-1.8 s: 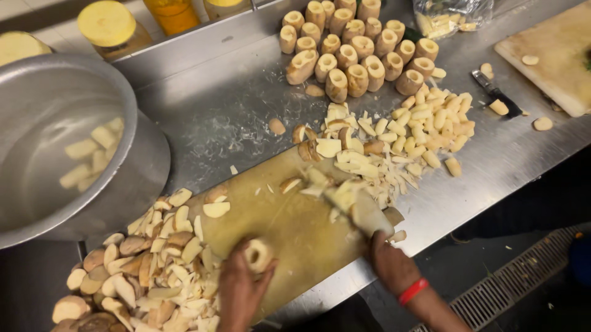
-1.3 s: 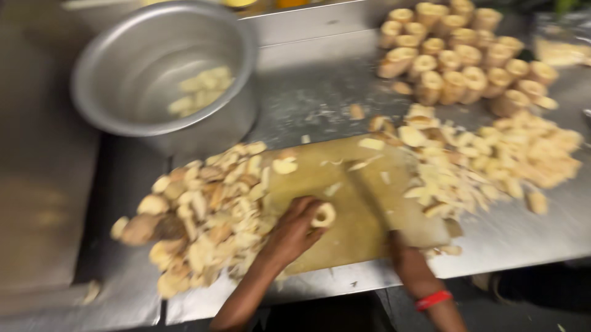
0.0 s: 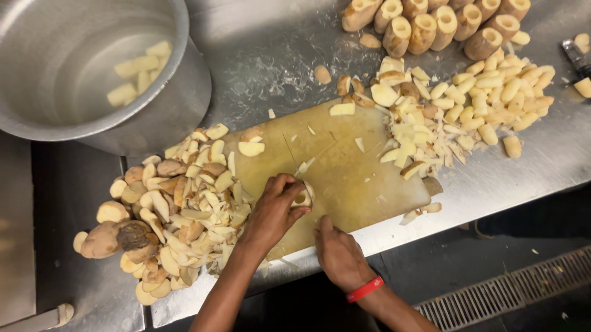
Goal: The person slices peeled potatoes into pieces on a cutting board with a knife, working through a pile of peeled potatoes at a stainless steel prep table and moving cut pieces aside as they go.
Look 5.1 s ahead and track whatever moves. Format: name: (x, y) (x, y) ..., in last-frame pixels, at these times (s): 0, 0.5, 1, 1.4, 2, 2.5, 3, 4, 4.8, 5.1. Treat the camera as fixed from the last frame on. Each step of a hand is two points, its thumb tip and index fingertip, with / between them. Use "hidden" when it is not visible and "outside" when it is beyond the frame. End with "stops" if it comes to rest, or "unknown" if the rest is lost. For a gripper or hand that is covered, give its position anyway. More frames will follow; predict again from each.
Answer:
large kitchen knife: (311, 196) (314, 179) (320, 213) (310, 177) (321, 210) (302, 168) (320, 206) (317, 190) (319, 194) (305, 169)
left hand: (308, 212)/(302, 188) (304, 214)/(301, 184) (307, 210)/(305, 186) (310, 211)/(307, 186) (309, 206)/(304, 183) (312, 208)/(309, 189) (308, 209)/(311, 190) (313, 207)/(316, 189) (312, 206)/(315, 187) (312, 205)/(311, 185)
right hand: (318, 235)/(326, 235) (326, 228)/(335, 226) (327, 244)/(334, 243) (323, 225)/(332, 223) (333, 252)/(341, 249) (318, 217)/(327, 216) (335, 251)/(343, 247) (328, 238)/(338, 234) (332, 243)/(342, 240) (319, 219)/(328, 218)

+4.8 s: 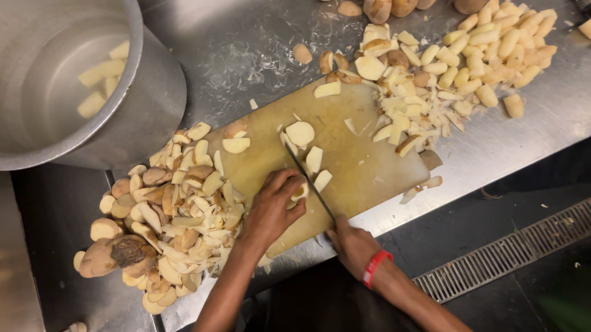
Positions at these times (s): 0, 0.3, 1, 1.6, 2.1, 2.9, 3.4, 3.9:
large kitchen knife: (311, 184) (293, 161) (304, 171) (319, 202) (289, 159) (291, 162) (316, 202) (288, 163)
right hand: (331, 233)/(341, 228) (313, 211)/(323, 209) (322, 222)/(332, 218) (333, 243)/(343, 238) (311, 211)/(320, 206) (312, 212)/(322, 210) (334, 241)/(343, 235) (311, 215)/(320, 211)

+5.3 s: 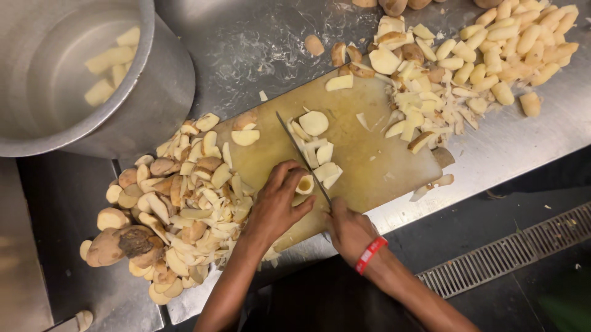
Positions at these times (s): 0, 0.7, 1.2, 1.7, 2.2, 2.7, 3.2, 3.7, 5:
large kitchen knife: (306, 162) (320, 182) (317, 189) (305, 163) (324, 192) (304, 165) (307, 165) (321, 192) (306, 163)
right hand: (326, 216)/(337, 213) (340, 232)/(350, 227) (332, 227)/(339, 223) (327, 216)/(337, 215) (344, 237)/(354, 232) (327, 219)/(337, 218) (330, 220)/(341, 217) (346, 239)/(350, 231) (329, 216)/(339, 213)

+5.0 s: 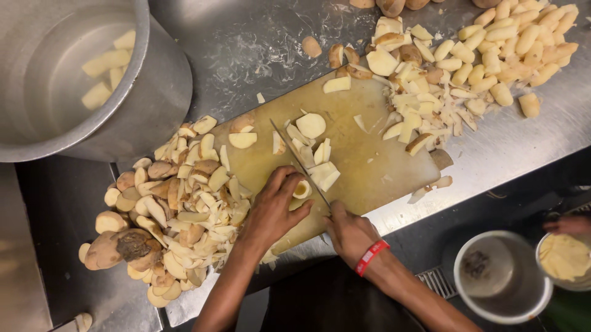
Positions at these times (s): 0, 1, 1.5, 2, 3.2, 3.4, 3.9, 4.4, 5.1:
large kitchen knife: (303, 166) (297, 164) (317, 188) (324, 195) (306, 169) (301, 167) (319, 187) (319, 191) (322, 199)
right hand: (326, 219)/(336, 217) (322, 214)/(332, 213) (337, 236)/(348, 230) (347, 241)/(356, 236) (332, 223)/(343, 220) (326, 218)/(338, 216) (344, 238)/(352, 228) (339, 235)/(349, 230) (336, 236)/(346, 232)

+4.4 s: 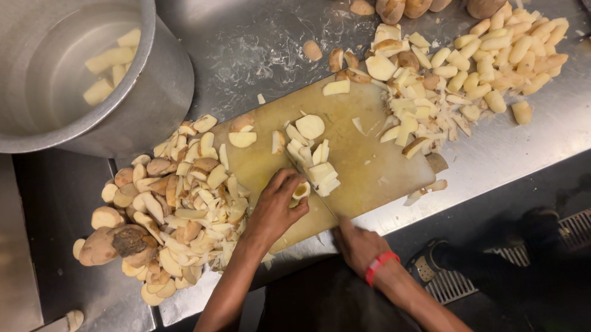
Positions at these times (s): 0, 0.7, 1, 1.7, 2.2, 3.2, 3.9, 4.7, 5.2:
large kitchen knife: (317, 191) (319, 198) (315, 191) (323, 188) (305, 195) (304, 207) (308, 219) (301, 200) (319, 206)
hollowed-out potato: (301, 190) (302, 192) (304, 196) (296, 206) (293, 216) (291, 215) (293, 215) (290, 220) (286, 214)
left hand: (305, 200)/(303, 178) (305, 202)/(303, 180) (316, 203)/(299, 182) (293, 220)/(299, 193) (292, 227)/(299, 206) (297, 225)/(295, 203) (298, 227)/(294, 207) (292, 230)/(297, 211) (289, 230)/(280, 184)
right hand: (336, 234)/(345, 230) (333, 235)/(342, 232) (336, 240)/(345, 233) (339, 240)/(349, 236) (314, 256)/(323, 237) (311, 264)/(322, 260) (313, 271)/(323, 268) (306, 259)/(315, 254) (329, 256)/(339, 253)

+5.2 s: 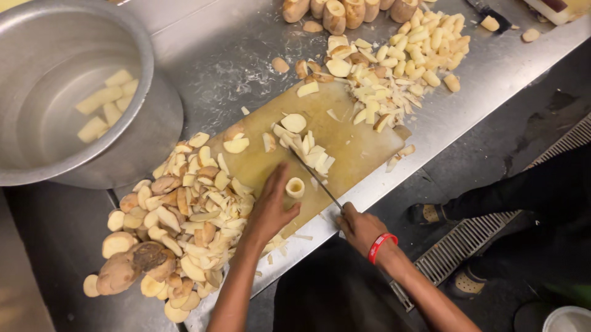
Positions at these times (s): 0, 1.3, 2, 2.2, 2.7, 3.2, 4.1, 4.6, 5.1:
large kitchen knife: (319, 182) (315, 170) (311, 180) (319, 188) (316, 174) (315, 188) (324, 195) (328, 198) (322, 195)
hollowed-out potato: (295, 189) (310, 181) (307, 184) (309, 185) (308, 186) (311, 181) stops
left hand: (300, 203)/(285, 164) (317, 184)/(307, 171) (316, 186)/(308, 174) (317, 186)/(311, 174) (315, 189)/(307, 178) (321, 184)/(310, 173) (319, 185)/(313, 172) (318, 190)/(318, 175) (310, 198)/(319, 181)
right hand: (337, 221)/(345, 217) (346, 205)/(348, 199) (345, 214)/(347, 209) (352, 222)/(357, 219) (343, 213)/(347, 209) (355, 231)/(348, 211) (361, 235)/(355, 217) stops

